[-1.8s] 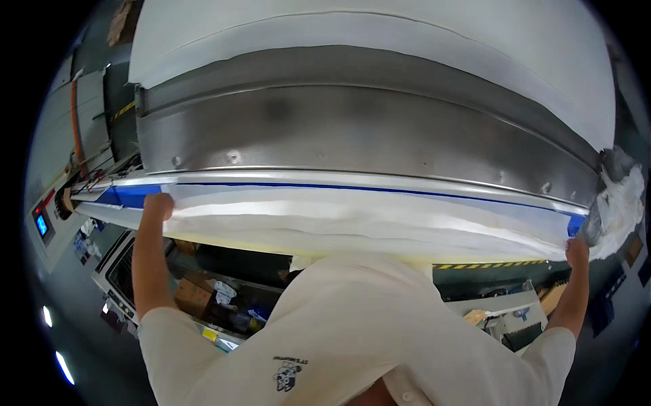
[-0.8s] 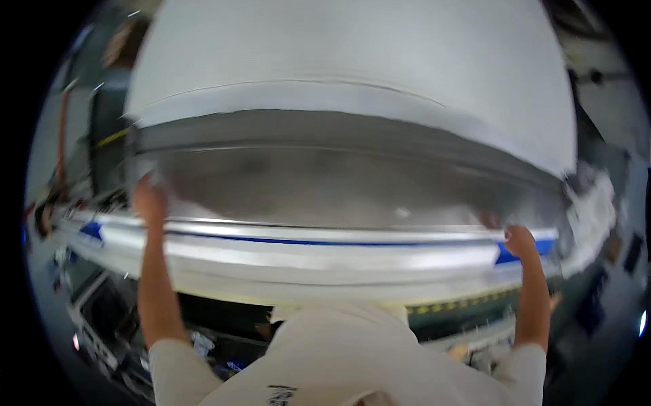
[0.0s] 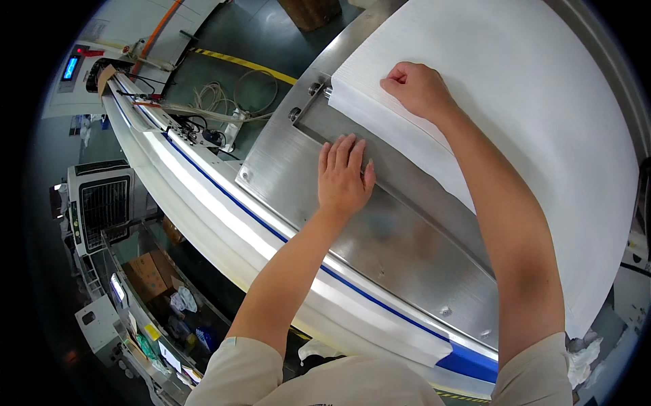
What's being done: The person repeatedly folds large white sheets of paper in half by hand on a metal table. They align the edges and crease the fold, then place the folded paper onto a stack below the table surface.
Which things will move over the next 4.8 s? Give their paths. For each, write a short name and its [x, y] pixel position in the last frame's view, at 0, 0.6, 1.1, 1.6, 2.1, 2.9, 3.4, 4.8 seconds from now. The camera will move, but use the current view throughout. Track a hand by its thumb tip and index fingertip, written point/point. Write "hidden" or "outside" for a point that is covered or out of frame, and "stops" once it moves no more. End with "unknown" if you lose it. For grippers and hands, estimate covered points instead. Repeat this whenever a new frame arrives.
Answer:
large white paper sheet: [519, 117] [516, 118] [513, 120] [557, 188] [559, 218] [537, 319] [442, 361] [293, 248]
left hand: [368, 163]/[362, 142] [353, 101]/[352, 72] [337, 112]/[343, 96] [317, 96]/[324, 88] [272, 72]/[275, 69] [223, 117]/[234, 116] [218, 228]/[217, 225] [291, 181]/[292, 165]
right hand: [386, 82]/[394, 82] [390, 81]/[394, 81] [390, 111]/[395, 112] [564, 288]/[555, 296] [570, 331]/[570, 329] [564, 378]/[569, 370] [518, 395]/[517, 395] [517, 367]/[517, 366]

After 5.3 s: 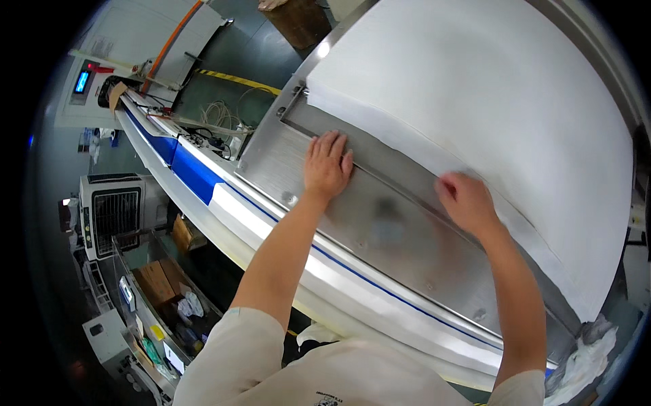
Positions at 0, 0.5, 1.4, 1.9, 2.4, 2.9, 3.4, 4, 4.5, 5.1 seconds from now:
large white paper sheet: [488, 101] [474, 87] [467, 81] [483, 98] [552, 165] [557, 197] [533, 243] [442, 342] [410, 326] [496, 353]
left hand: [349, 154]/[343, 137] [352, 156]/[347, 137] [331, 100]/[330, 83] [308, 114]/[314, 101] [295, 93]/[302, 88] [272, 83]/[271, 82] [243, 77]/[256, 75] [216, 218]/[216, 215] [227, 183]/[225, 178] [238, 169]/[237, 167]
right hand: [443, 187]/[445, 185] [355, 78]/[360, 79] [358, 76]/[364, 76] [402, 135]/[408, 140] [578, 281]/[571, 292] [580, 319]/[581, 317] [593, 345]/[597, 336] [532, 389]/[532, 389] [533, 400]/[535, 397] [540, 393]/[538, 394]

